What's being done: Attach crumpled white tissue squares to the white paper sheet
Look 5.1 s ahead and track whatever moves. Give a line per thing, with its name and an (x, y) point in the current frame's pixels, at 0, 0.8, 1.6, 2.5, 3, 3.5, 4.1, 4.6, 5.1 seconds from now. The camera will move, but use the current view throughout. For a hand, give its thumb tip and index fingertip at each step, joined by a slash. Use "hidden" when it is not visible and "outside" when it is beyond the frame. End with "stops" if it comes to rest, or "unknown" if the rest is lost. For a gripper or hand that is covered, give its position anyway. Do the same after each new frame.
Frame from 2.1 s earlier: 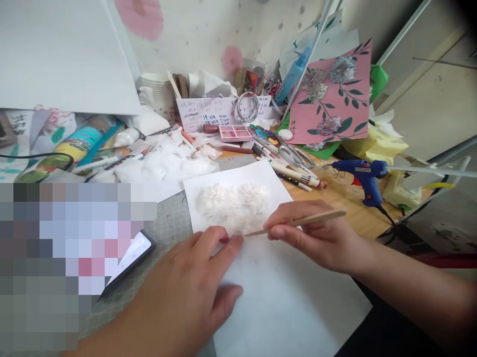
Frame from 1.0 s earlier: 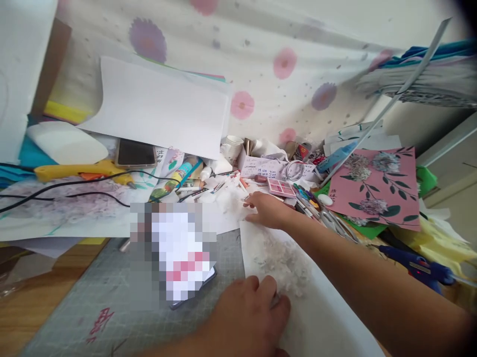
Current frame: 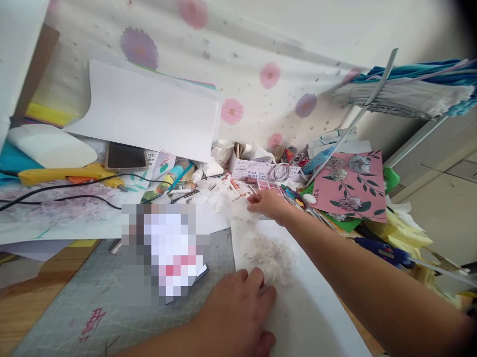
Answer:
pointed wooden craft stick: (255, 193) (283, 196) (287, 276) (335, 323) (326, 300) (330, 288) (342, 297) (335, 300) (332, 242)
white tissue square: (244, 207) (265, 212) (273, 279) (274, 276) (274, 275) (277, 279) (280, 275) (279, 276) (277, 272)
left hand: (269, 343)/(275, 298) (265, 336)/(276, 298) (261, 324)/(277, 297) (262, 329)/(275, 291) (263, 330)/(276, 291) (260, 324)/(271, 304) (260, 315)/(274, 284) (259, 318)/(275, 288) (257, 326)/(272, 282)
right hand: (245, 206)/(246, 205) (273, 216)/(270, 210) (286, 280)/(280, 280) (310, 312)/(295, 298) (300, 290)/(291, 285) (309, 285)/(302, 283) (314, 293)/(304, 289) (309, 293)/(300, 290) (317, 242)/(312, 248)

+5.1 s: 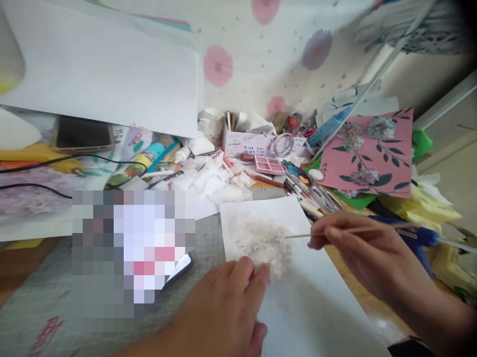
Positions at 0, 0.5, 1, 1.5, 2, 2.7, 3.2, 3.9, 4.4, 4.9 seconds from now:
pointed wooden craft stick: (347, 231) (222, 187) (247, 170) (276, 242) (357, 225) (329, 245) (321, 246) (314, 240) (315, 246) (316, 269)
white tissue square: hidden hidden (235, 202) (267, 258) (272, 259) (275, 261) (274, 263) (276, 267) stops
left hand: (249, 324)/(268, 273) (262, 330)/(266, 271) (258, 325)/(265, 275) (246, 313)/(261, 292) (246, 313)/(270, 275) (249, 316)/(270, 278) (248, 317)/(272, 282) (246, 320)/(282, 295) (250, 323)/(270, 284) (266, 339)/(271, 280)
right hand: (325, 231)/(318, 238) (233, 201)/(221, 197) (239, 200)/(243, 202) (280, 258)/(288, 264) (334, 224)/(311, 239) (298, 252)/(296, 254) (292, 253)/(290, 255) (298, 244)/(292, 246) (285, 249)/(282, 255) (280, 269)/(274, 268)

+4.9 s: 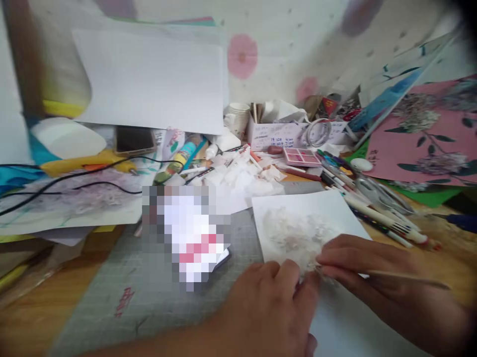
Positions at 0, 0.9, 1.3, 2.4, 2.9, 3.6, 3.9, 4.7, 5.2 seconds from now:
pointed wooden craft stick: (380, 275) (370, 258) (365, 259) (363, 255) outside (466, 310) outside (347, 192) (303, 165)
white tissue square: (316, 267) (322, 267) (322, 268) (322, 266) (328, 266) (328, 266) hidden hidden hidden
left hand: (312, 340)/(314, 279) (288, 319)/(313, 283) (291, 316)/(312, 283) (291, 313)/(314, 281) (292, 300)/(310, 265) (295, 295)/(308, 268) (326, 329)/(335, 270) (304, 296)/(325, 265) (306, 302)/(324, 255)
right hand: (327, 268)/(320, 267) (337, 256)/(332, 270) (331, 254)/(330, 269) (332, 257)/(332, 272) (442, 231)/(418, 254) (422, 310)/(390, 298) (474, 269)/(444, 296) (259, 192)/(257, 185) (294, 177)/(300, 186)

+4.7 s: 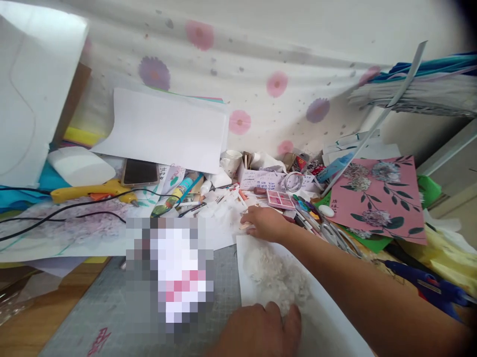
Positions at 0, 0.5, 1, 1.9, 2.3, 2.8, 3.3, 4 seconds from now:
pointed wooden craft stick: (306, 239) (278, 213) (361, 301) (354, 335) (345, 336) (324, 328) (323, 345) (363, 302)
white tissue square: hidden (272, 223) (337, 294) (317, 315) (313, 318) (303, 320) (295, 318) (302, 309)
left hand: (277, 339)/(296, 306) (277, 343)/(294, 295) (275, 338)/(282, 306) (282, 346)/(288, 314) stops
right hand: (245, 230)/(244, 223) (271, 222)/(276, 229) (342, 293)/(352, 307) (341, 333)/(352, 347) (334, 334)/(337, 345) (322, 327)/(323, 334) (317, 329)/(315, 334) (331, 295)/(331, 309)

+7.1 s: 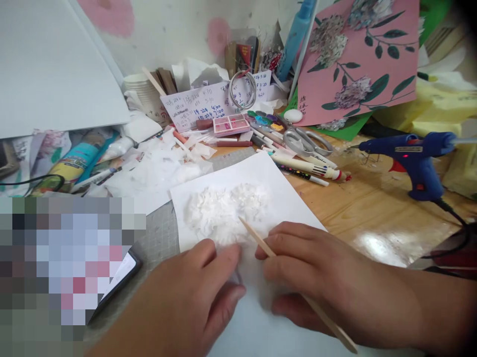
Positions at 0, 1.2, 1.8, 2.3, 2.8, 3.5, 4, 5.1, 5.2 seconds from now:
pointed wooden craft stick: (297, 284) (285, 235) (325, 207) (309, 229) (301, 232) (292, 233) (305, 216) (303, 260) (302, 260)
white tissue square: (249, 257) (249, 243) (255, 241) (251, 240) (246, 241) (230, 247) (227, 247) (230, 244) (231, 244)
left hand: (232, 286)/(236, 269) (243, 271)/(233, 285) (234, 278)/(245, 245) (233, 279)/(245, 247) (233, 278)/(245, 246) (218, 256)/(227, 243) (207, 253)/(214, 257) (215, 258)/(220, 270) (214, 261)/(219, 274)
right hand: (279, 293)/(276, 289) (270, 242)/(273, 249) (292, 220)/(264, 216) (287, 238)/(288, 240) (274, 240)/(279, 246) (261, 235)/(268, 248) (279, 216)/(288, 233) (262, 256)/(263, 262) (258, 254)/(261, 262)

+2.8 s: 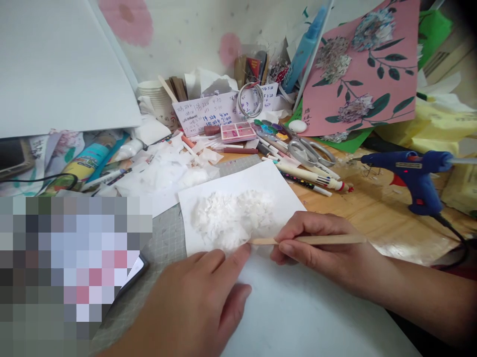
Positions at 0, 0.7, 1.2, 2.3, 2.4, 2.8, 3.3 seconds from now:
pointed wooden craft stick: (307, 240) (298, 240) (312, 225) (309, 268) (308, 268) (362, 231) hidden
white tissue square: (252, 246) (236, 252) (233, 252) (235, 249) (237, 249) (238, 245) (239, 256)
left hand: (238, 283)/(249, 251) (224, 260)/(233, 248) (214, 257)/(220, 260) (221, 262)/(225, 274) (220, 264)/(224, 278) (215, 262)/(229, 240) (216, 260)/(235, 247)
right hand: (281, 246)/(285, 253) (268, 241)/(274, 254) (286, 224)/(294, 240) (268, 261)/(268, 268) (265, 259)/(267, 267) (325, 227)/(320, 241) unknown

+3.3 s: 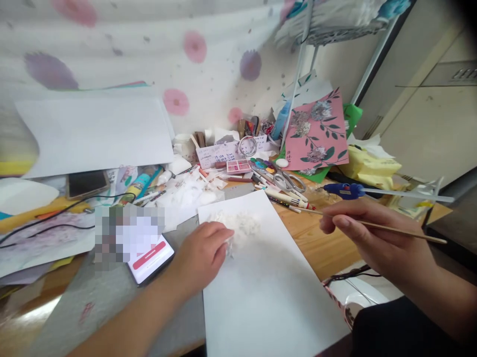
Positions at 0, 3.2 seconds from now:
pointed wooden craft stick: (370, 224) (236, 216)
white tissue square: (236, 243) (225, 241)
right hand: (334, 220)/(325, 216) (222, 223)/(237, 235)

